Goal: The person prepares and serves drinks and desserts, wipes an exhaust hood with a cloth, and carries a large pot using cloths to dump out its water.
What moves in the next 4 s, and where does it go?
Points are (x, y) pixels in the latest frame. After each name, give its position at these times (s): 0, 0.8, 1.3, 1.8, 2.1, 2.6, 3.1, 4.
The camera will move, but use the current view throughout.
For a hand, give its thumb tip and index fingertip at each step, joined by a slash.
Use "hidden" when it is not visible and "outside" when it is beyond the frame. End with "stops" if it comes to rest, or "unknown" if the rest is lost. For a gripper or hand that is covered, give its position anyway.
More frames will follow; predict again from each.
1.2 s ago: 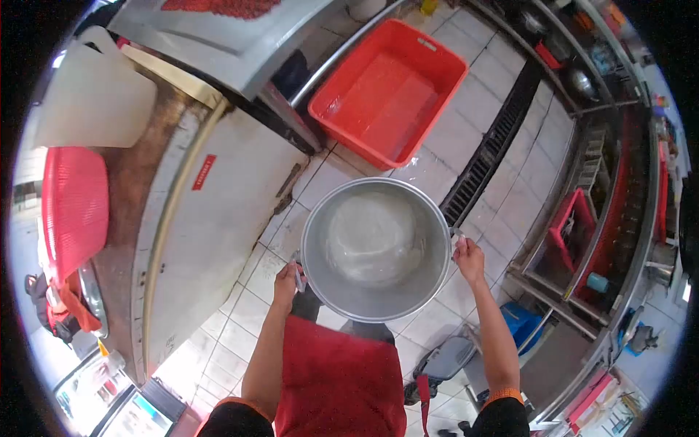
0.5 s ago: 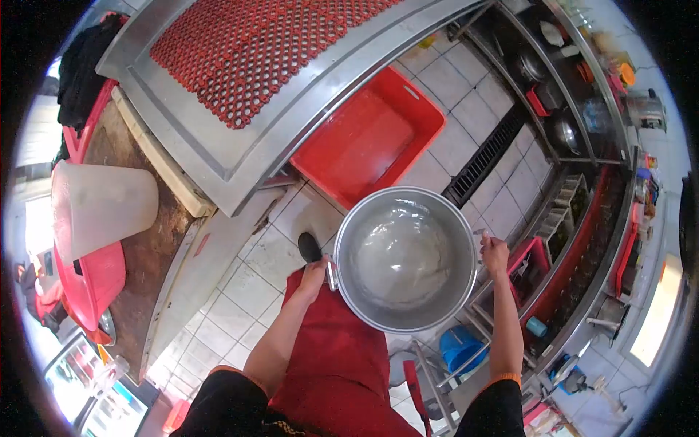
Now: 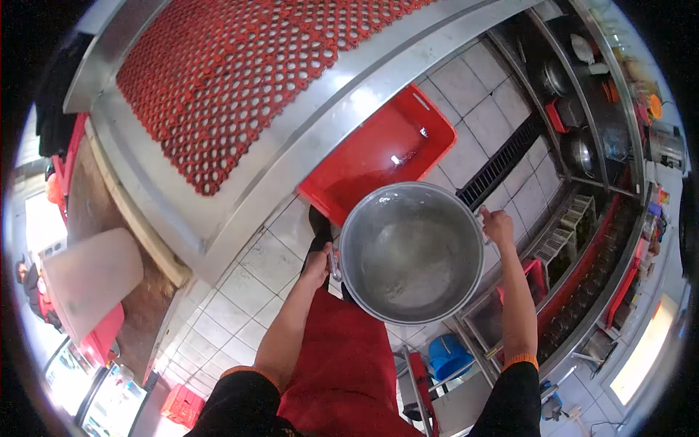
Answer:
large metal pot: (411, 252) (420, 224) (415, 218) (411, 207) (411, 204) (409, 223) (446, 264) (407, 374)
small white cloth: (482, 219) (477, 172) (467, 156) hidden hidden hidden hidden (431, 423)
left hand: (329, 240)/(339, 251) (337, 221)/(340, 230) (318, 212)/(323, 216) (322, 204)/(331, 209) (318, 202)/(331, 210) (313, 214)/(321, 219) (362, 261)/(364, 262) (392, 289)/(387, 279)
right hand: (482, 208)/(488, 223) (470, 161)/(481, 172) (456, 141)/(461, 146) (431, 124)/(438, 126) (422, 117)/(428, 116) (444, 145)/(450, 149) (506, 279)/(511, 281) (433, 421)/(427, 419)

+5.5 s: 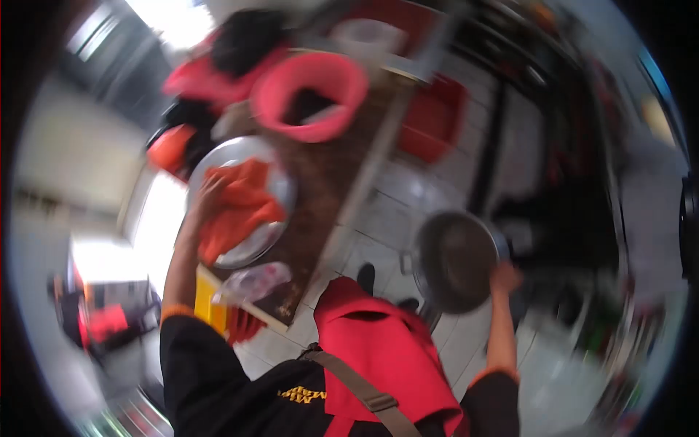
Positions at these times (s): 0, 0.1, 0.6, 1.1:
large metal pot: (457, 262) (459, 274) (447, 335) (409, 351)
round metal pot lid: (241, 202) (242, 202) (170, 157) (252, 412)
orange cloth: (236, 208) (238, 207) (161, 178) hidden
small white cloth: hidden hidden (465, 340) (413, 343)
left hand: (225, 204)/(228, 179) (226, 203)/(230, 177) (144, 184)/(128, 160) (259, 403)/(231, 400)
right hand: (494, 266)/(502, 267) (490, 281)/(498, 284) (459, 344)/(462, 344) (409, 345)/(411, 344)

